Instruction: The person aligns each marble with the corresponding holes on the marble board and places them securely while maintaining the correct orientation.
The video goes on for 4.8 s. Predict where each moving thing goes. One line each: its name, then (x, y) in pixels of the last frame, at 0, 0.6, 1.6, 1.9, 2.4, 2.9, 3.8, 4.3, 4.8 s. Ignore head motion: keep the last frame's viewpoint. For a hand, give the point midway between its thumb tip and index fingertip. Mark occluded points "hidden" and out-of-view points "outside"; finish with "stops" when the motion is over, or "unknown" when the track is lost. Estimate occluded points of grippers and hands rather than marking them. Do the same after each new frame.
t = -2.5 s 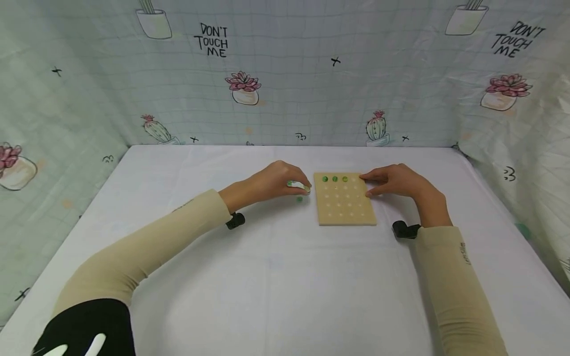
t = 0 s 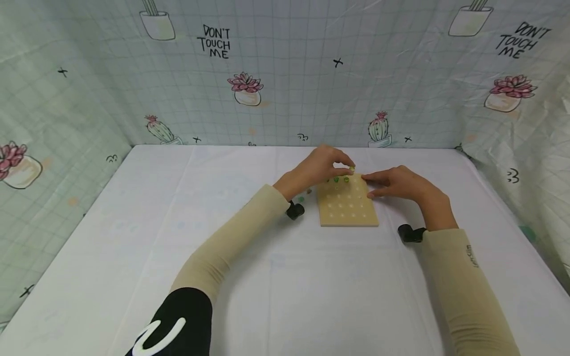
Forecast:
yellow-green glass marble: (353, 169) (361, 169) (357, 178) stops
left hand: (353, 172) (360, 169) (358, 177) (358, 178) (358, 179) (358, 175) (305, 171) (289, 179) (291, 181)

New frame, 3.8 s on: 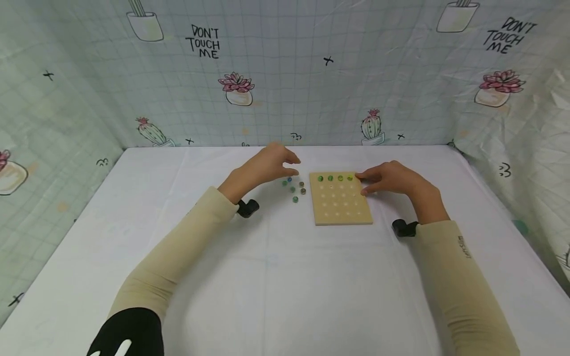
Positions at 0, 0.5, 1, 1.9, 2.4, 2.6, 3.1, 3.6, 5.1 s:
green glass marble: (284, 183) (284, 183) (285, 182) (285, 184) (285, 183) (285, 184) (286, 181) (294, 176) (320, 179)
left hand: (298, 170) (282, 178) (284, 181) (284, 185) (284, 185) (285, 184) (285, 184) (292, 179) (320, 181)

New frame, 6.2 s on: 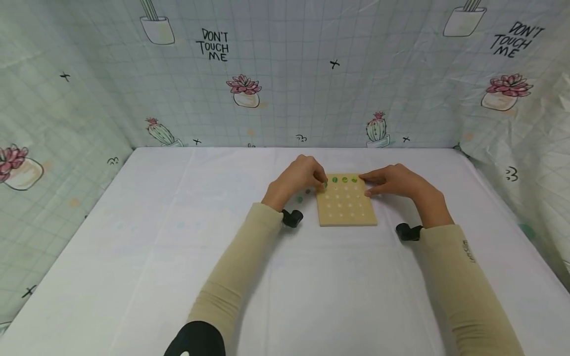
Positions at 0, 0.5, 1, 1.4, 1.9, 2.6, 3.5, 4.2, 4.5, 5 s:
left hand: (324, 187) (324, 187) (325, 188) (325, 189) (306, 178) (298, 197) (299, 203) stops

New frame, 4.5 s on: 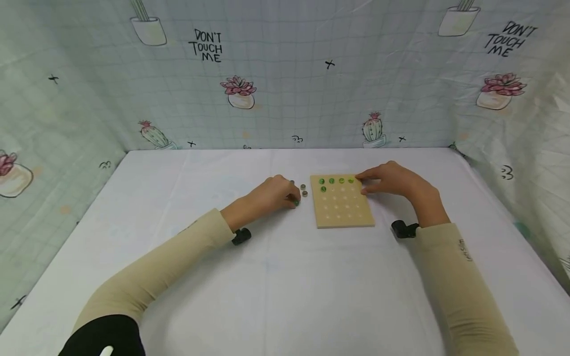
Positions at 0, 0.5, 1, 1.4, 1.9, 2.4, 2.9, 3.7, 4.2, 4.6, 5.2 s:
green glass marble: (297, 203) (297, 202) (296, 198) (292, 196) (296, 190) (313, 185) (330, 180) (335, 181) (335, 183) stops
left hand: (296, 206) (296, 206) (295, 203) (291, 200) (294, 195) (311, 189) (328, 182) (335, 183) stops

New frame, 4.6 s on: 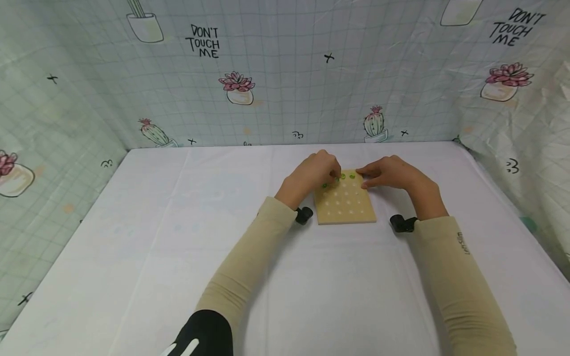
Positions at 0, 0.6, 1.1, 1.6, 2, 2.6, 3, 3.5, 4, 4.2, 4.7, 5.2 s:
left hand: (337, 181) (336, 182) (333, 181) (305, 173) (290, 174) (291, 179) stops

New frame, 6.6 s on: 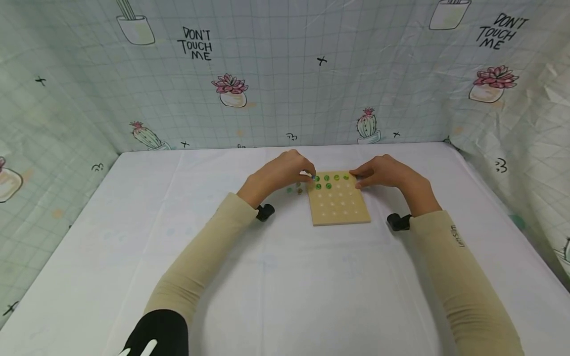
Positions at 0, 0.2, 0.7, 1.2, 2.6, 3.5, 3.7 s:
blue glass marble: (313, 177) (316, 178) (328, 178) (341, 178) (339, 182) stops
left hand: (312, 182) (314, 182) (327, 184) (340, 182) (339, 185) (304, 171) (297, 172)

